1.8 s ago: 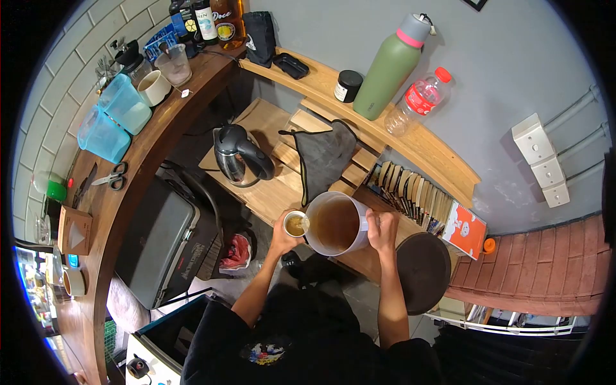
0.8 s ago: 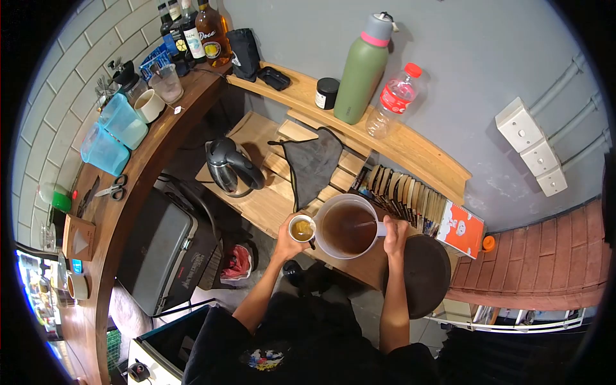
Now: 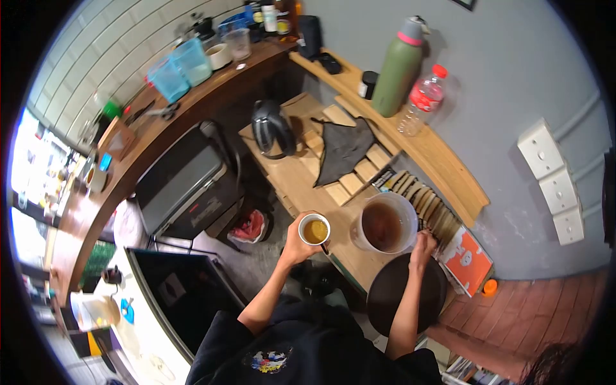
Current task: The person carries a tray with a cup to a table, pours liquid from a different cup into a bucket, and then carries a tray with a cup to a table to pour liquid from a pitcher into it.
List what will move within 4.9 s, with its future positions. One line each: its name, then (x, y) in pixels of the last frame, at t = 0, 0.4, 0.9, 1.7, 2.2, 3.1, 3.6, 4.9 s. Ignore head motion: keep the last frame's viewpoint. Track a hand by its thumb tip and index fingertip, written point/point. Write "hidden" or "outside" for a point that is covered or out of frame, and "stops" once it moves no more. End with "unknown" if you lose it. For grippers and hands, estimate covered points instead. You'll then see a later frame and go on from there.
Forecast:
dark mug with white interior: (314, 230) (249, 259) (158, 313) (143, 336) (133, 323) (132, 315) stops
small black gooseneck kettle: (113, 276) (113, 276) (113, 276) (112, 278) (109, 274) (101, 296) stops
black kettle lid with wooden knob: (108, 275) (108, 275) (108, 275) (109, 272) (107, 268) (107, 298) (104, 299) (108, 304)
left hand: (329, 242)/(319, 217) (266, 268)/(249, 245) (169, 312)/(152, 303) (145, 329)/(136, 331) (134, 315)/(126, 317) (137, 310)/(127, 314) stops
right hand: (420, 233)/(418, 237) (351, 205)/(352, 207) (169, 274)/(171, 273) (119, 276)/(100, 276) (115, 269)/(97, 273) (101, 289)/(99, 306) stops

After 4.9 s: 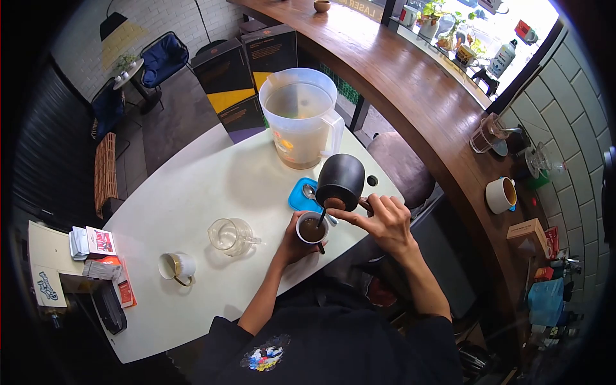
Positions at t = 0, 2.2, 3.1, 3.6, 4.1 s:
small black gooseneck kettle: (341, 181) hidden (346, 186) (366, 195) (363, 193)
black kettle lid with wooden knob: (335, 202) hidden (343, 197) (372, 189) (368, 187)

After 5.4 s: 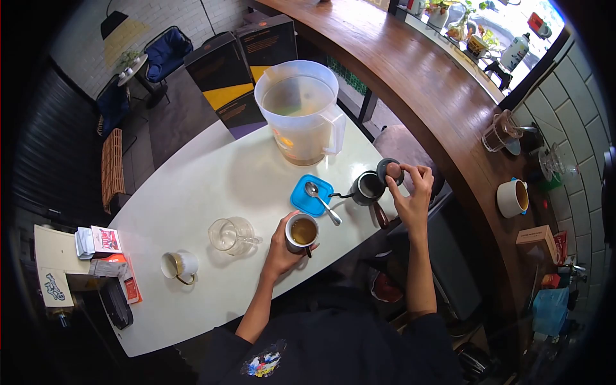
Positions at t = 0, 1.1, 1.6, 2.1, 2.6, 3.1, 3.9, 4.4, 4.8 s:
dark mug with white interior: (301, 232) (301, 232) (304, 232) (313, 224) (266, 274) outside outside outside outside
black kettle lid with wooden knob: (391, 171) (372, 183) (371, 183) (371, 183) (371, 183) hidden hidden hidden hidden
left hand: (317, 247)/(299, 214) (318, 246)/(299, 214) (307, 253)/(290, 218) (295, 276)/(276, 254) (266, 359)/(244, 353) outside outside outside outside
right hand: (390, 180)/(402, 167) (371, 192)/(383, 178) (320, 244)/(312, 212) (299, 247)/(300, 216) (262, 317)/(246, 293) outside outside outside outside

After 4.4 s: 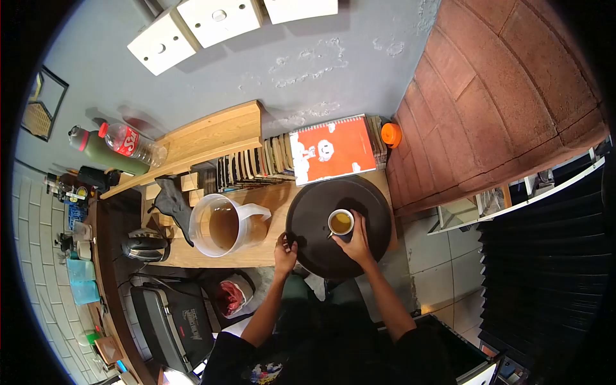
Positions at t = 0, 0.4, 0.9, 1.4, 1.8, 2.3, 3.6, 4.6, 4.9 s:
dark mug with white interior: (341, 222) (340, 221) (341, 225) (356, 257) (424, 301) (492, 335) (524, 364) outside outside
round dark brown tray: (339, 226) (340, 226) (338, 231) (352, 262) (410, 302) (483, 332) (524, 360) outside outside
left hand: (295, 243)/(285, 231) (294, 228)/(287, 220) (291, 222)/(283, 221) (303, 236)/(297, 231) (393, 261)/(396, 253) (504, 296)/(504, 289) (543, 340)/(539, 341) outside outside
right hand: (337, 235)/(353, 212) (386, 229)/(395, 223) (389, 234)/(391, 235) (410, 279)/(409, 286) (446, 338)/(438, 346) (488, 370)/(483, 366) outside/(507, 383) outside outside

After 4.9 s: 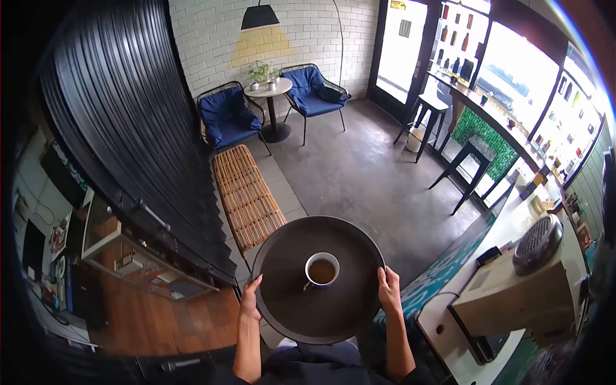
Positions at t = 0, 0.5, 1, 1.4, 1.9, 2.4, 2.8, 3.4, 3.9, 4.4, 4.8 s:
dark mug with white interior: (321, 269) (320, 199) (318, 151) (313, 123) (294, 102) (281, 95) (276, 87) (269, 78) (262, 88) stops
round dark brown tray: (319, 279) (319, 208) (320, 157) (311, 128) (293, 106) (282, 97) (277, 89) (270, 79) (264, 88) stops
left hand: (259, 277)/(265, 269) (270, 210)/(272, 208) (279, 162)/(282, 164) (281, 131)/(279, 138) (268, 108)/(267, 116) (257, 105)/(256, 117) (255, 96)/(257, 104) (253, 81)/(252, 90) (248, 88)/(246, 95) (252, 87)/(252, 94) (253, 88)/(253, 94)
right hand: (379, 266)/(377, 276) (368, 197)/(368, 206) (358, 146)/(359, 154) (343, 117)/(343, 123) (320, 96)/(322, 101) (302, 82)/(304, 86) (295, 77)/(296, 80) (286, 72)/(287, 75) (279, 80)/(282, 79) (276, 89)/(276, 83) (279, 89)/(279, 83)

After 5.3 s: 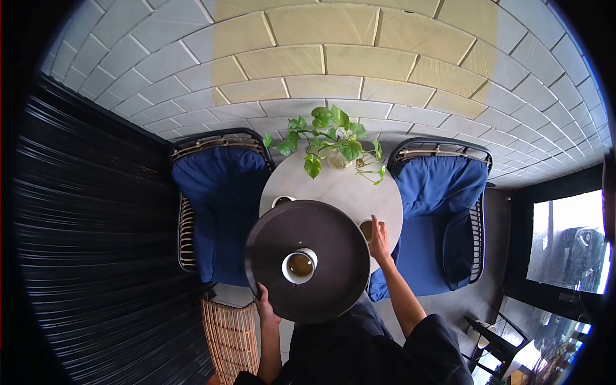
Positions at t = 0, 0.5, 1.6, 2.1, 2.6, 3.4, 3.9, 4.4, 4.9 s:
dark mug with white interior: (299, 266) (314, 264) (374, 200) (366, 195) (365, 196) (365, 196) (365, 196) hidden hidden
round dark brown tray: (307, 261) (317, 260) (297, 266) (310, 269) (310, 273) (301, 303) (299, 363) outside outside
white cup with gold handle: (368, 230) (369, 230) (369, 230) (369, 230) (369, 230) (355, 246) outside outside outside
left hand: (260, 285)/(266, 278) (270, 281)/(274, 275) (258, 292)/(262, 287) (268, 295)/(274, 288) (269, 299)/(275, 292) (271, 337)/(276, 327) outside/(290, 380) outside outside
right hand: (361, 238)/(375, 214) (339, 266)/(324, 228) (367, 209)/(375, 185) (360, 204)/(370, 182) (362, 211)/(382, 189) (354, 252)/(356, 226) (297, 374)/(272, 368) outside outside

